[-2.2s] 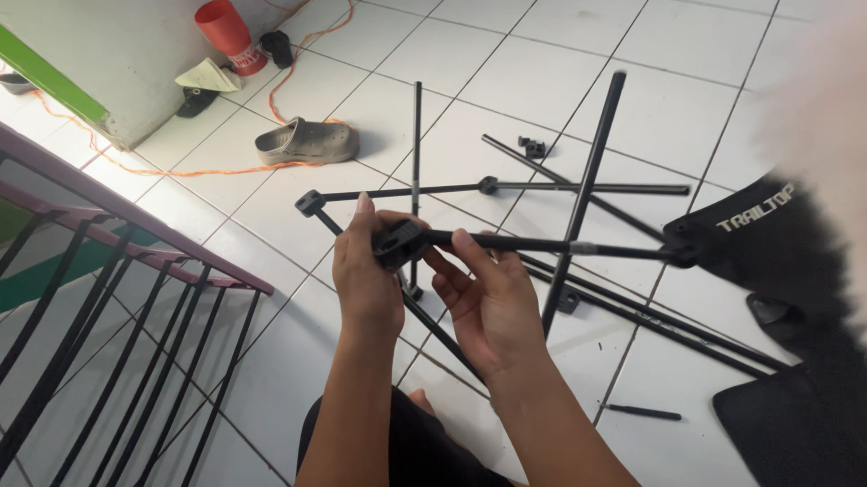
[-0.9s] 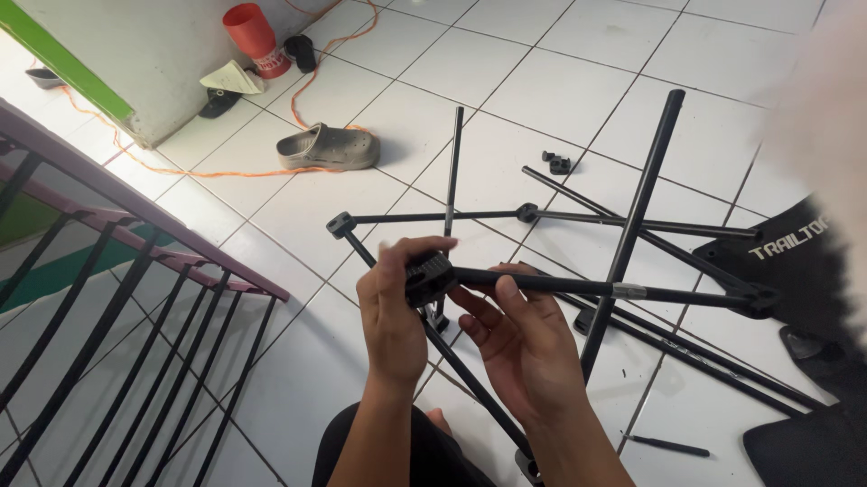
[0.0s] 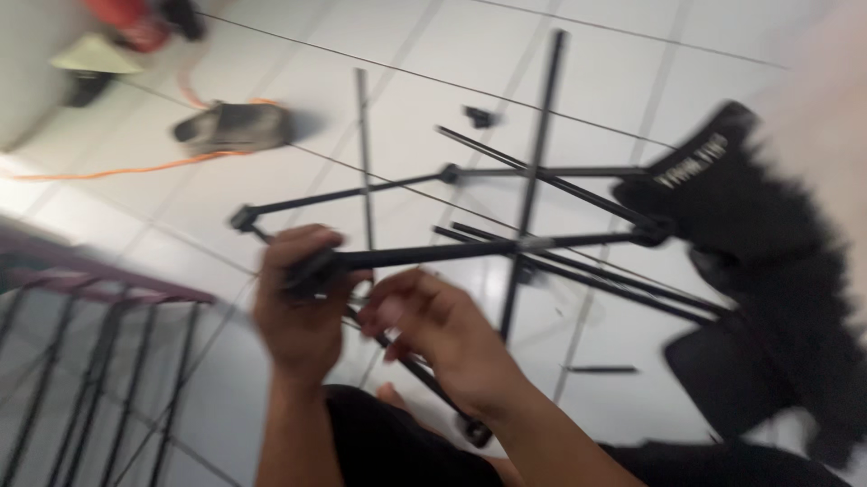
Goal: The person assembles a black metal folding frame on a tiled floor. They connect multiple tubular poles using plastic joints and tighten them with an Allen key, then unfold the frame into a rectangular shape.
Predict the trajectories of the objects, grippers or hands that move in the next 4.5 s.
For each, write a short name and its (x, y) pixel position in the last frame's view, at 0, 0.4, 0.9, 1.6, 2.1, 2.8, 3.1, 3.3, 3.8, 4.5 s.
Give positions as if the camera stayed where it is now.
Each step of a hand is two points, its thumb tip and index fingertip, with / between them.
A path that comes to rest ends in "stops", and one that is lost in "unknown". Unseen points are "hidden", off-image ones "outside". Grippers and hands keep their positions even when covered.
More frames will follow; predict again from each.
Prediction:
black metal folding frame: (488, 249) (476, 256) (477, 247) (478, 255) (488, 262) (523, 296) (528, 303) (532, 303) (532, 302) (529, 291)
small silver screw: hidden hidden (618, 289) (624, 291) (711, 260) (605, 285) (616, 291) (623, 292) (622, 291) (607, 279)
left hand: (368, 272)/(327, 240) (377, 268)/(330, 244) (367, 276)/(328, 252) (387, 280)/(353, 246) (401, 279)/(371, 244) (413, 298)/(385, 253) (419, 305)/(396, 261) (423, 307)/(398, 260) (429, 307)/(401, 258) (417, 290)/(397, 252)
right hand: (396, 314)/(378, 311) (607, 329)/(608, 330) (618, 301)/(621, 299) (627, 291)/(634, 291) (710, 263)/(705, 261) (623, 285)/(621, 285) (629, 284)/(626, 285) (635, 287)/(636, 282) (633, 283)/(633, 280) (621, 281)/(619, 282)

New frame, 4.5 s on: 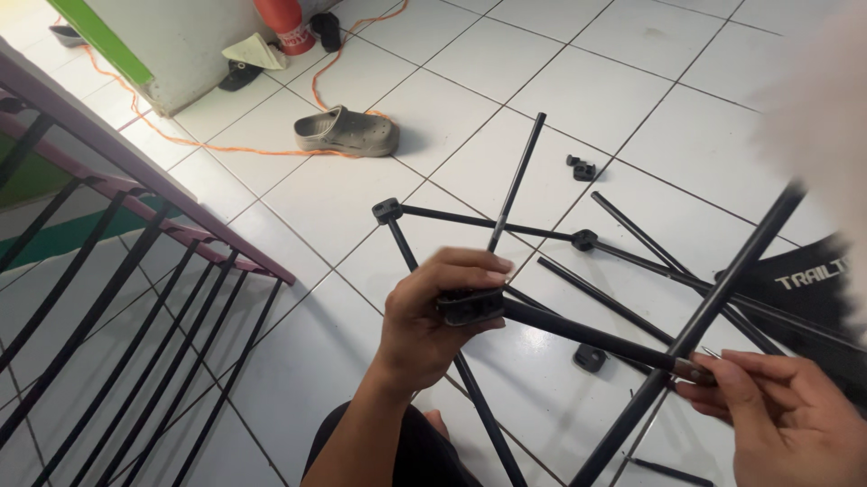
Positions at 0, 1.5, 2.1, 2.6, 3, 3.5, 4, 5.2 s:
black metal folding frame: (623, 348) (648, 344) (649, 340) (653, 349) (590, 323) (611, 340) (578, 322) (574, 355)
black screwdriver: (671, 472) (671, 472) (671, 472) (671, 472) (668, 451) (666, 436) (679, 448) (451, 260)
small silver screw: (711, 353) hidden hidden hidden hidden hidden (498, 267) hidden
left hand: (508, 322)/(498, 281) (510, 316)/(510, 286) (504, 303)/(502, 283) (515, 307)/(513, 286) (518, 310)/(516, 279) (526, 318)/(521, 286) (497, 287)/(482, 252) (460, 268)/(445, 245)
right hand: (730, 359)/(726, 360) (523, 331)/(538, 328) (524, 350)/(534, 330) (527, 389)/(546, 343) (641, 364)/(668, 393) (697, 450)/(681, 425) (681, 457)/(673, 446) (434, 270)/(446, 254)

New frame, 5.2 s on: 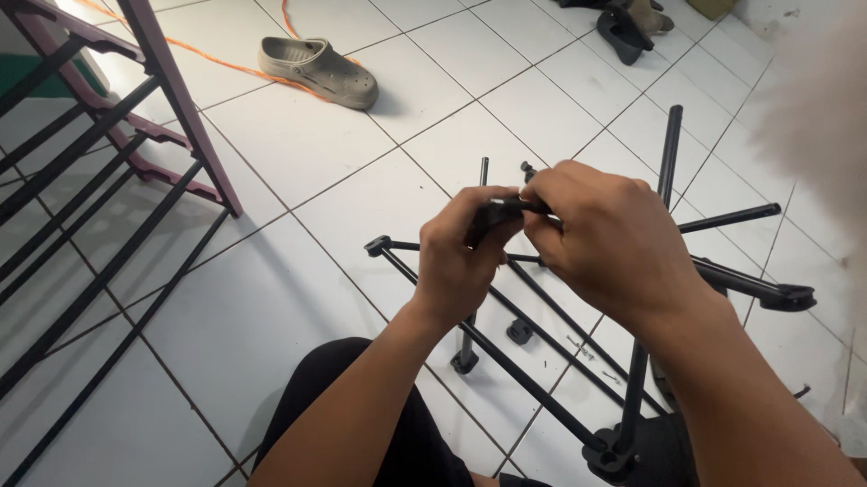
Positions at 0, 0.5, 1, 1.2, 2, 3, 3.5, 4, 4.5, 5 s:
black metal folding frame: (623, 304) (607, 256) (604, 257) (605, 259) (618, 260) (609, 316) (608, 318) (614, 322) stops
black screwdriver: (542, 208) (611, 194) (607, 210) (608, 212) (607, 209) (584, 214) (576, 215) (578, 219) (569, 230) (563, 230)
small silver screw: hidden (539, 215) (546, 222) (547, 222) (551, 229) (540, 230) (537, 227) (538, 232) stops
left hand: (517, 221)/(512, 197) (534, 240)/(536, 205) (541, 245)/(542, 209) (543, 246)/(544, 210) (538, 257)/(550, 216) (541, 251)/(550, 215) (536, 250)/(546, 213) (538, 257)/(550, 222) stops
right hand: (522, 213)/(533, 202) (630, 215)/(617, 192) (635, 210)/(636, 206) (634, 209)/(636, 208) (645, 192)/(649, 188) (593, 218)/(632, 198) (583, 226)/(625, 208) (590, 217)/(620, 210) (634, 227)/(649, 234) (598, 211)/(617, 223)

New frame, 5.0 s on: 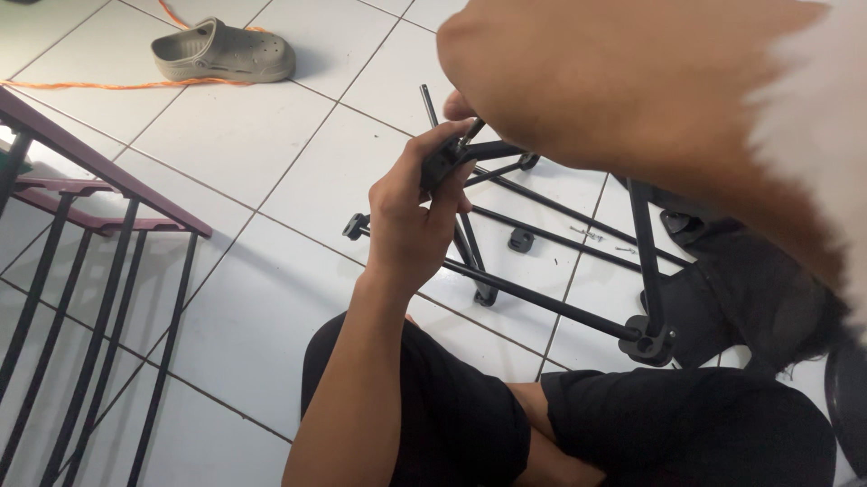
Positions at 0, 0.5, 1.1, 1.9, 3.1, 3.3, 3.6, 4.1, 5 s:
black metal folding frame: (569, 212) (555, 207) (552, 210) (561, 213) (564, 213) (564, 212) (566, 211) (563, 213) (613, 207)
black screwdriver: (475, 129) (483, 119) (499, 114) (490, 134) (499, 127) (504, 117) (494, 141) (533, 92) (540, 130)
small silver screw: (461, 145) (467, 141) (461, 146) (476, 152) (485, 154) (475, 152) (481, 154) (477, 142) (470, 119)
left hand: (469, 169)/(461, 125) (477, 165)/(469, 122) (473, 164)/(465, 119) (486, 172)/(480, 127) (489, 179)/(484, 130) (481, 173)/(479, 128) (487, 175)/(480, 136) (473, 172)/(473, 127) (427, 97)/(476, 113)
right hand: (499, 92)/(526, 98) (438, 121)/(432, 103) (510, 132)/(533, 102) (506, 130)/(538, 126) (463, 112)/(459, 81) (507, 119)/(511, 99) (515, 136)/(543, 117) (521, 147)/(540, 120) (518, 148)/(517, 135)

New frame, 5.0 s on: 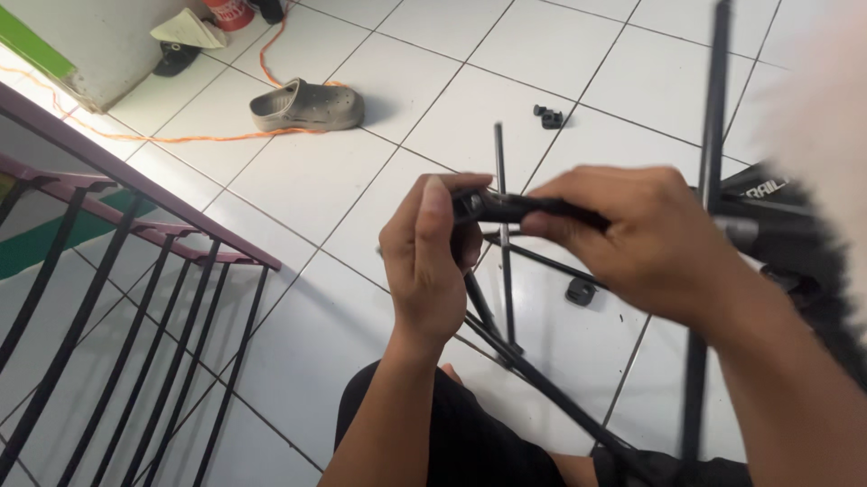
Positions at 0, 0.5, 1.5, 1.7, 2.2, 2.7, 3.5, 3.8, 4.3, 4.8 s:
black metal folding frame: (637, 298) (634, 296) (618, 298) (606, 294) (606, 288) (599, 291) (597, 297) (606, 304) (632, 296) (679, 275)
black screwdriver: (555, 208) (541, 172) (503, 156) (507, 164) (527, 171) (488, 123) (473, 160) (484, 156) (510, 128) (550, 91)
small silver screw: (475, 202) (429, 187) (401, 192) (407, 193) (418, 195) (440, 206) (464, 208) (476, 204) (503, 171) hidden
left hand: (428, 185)/(486, 193) (387, 180)/(447, 183) (357, 186)/(420, 191) (365, 187)/(426, 192) (374, 188)/(436, 193) (394, 195)/(455, 202) (416, 195)/(479, 206) (430, 192)/(493, 204) (456, 155)/(519, 174) (509, 106)/(560, 130)
right hand: (530, 227)/(532, 212) (521, 196)/(526, 181) (490, 184)/(533, 197) (490, 194)/(522, 206) (508, 199)/(517, 190) (516, 130)/(525, 109) (489, 136)/(494, 140) (493, 151)/(487, 145) (525, 122)/(517, 115) (555, 63)/(585, 62)

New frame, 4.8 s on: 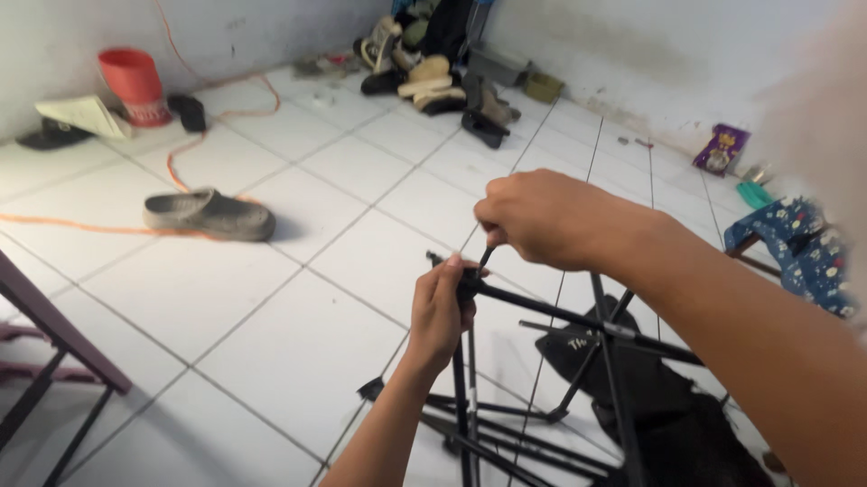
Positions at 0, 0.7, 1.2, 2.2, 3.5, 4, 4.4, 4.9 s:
black metal folding frame: (569, 392) (565, 400) (562, 397) (555, 400) (560, 406) (557, 398) (554, 398) (551, 389)
black screwdriver: (489, 250) (486, 260) (495, 257) (474, 262) (496, 268) (504, 290) (493, 285) (492, 285)
left hand: (453, 253)/(485, 276) (453, 265)/(486, 286) (454, 269)/(487, 289) (444, 272)/(478, 293) (438, 272)/(473, 292) (428, 260)/(463, 286) (422, 254)/(456, 286) (415, 256)/(451, 288)
right hand: (495, 234)/(512, 237) (483, 261)/(499, 249) (497, 270)/(505, 245) (496, 242)/(501, 256) (498, 263)/(544, 269) (501, 307)/(517, 310) (492, 293)/(512, 308) (492, 298)/(503, 304)

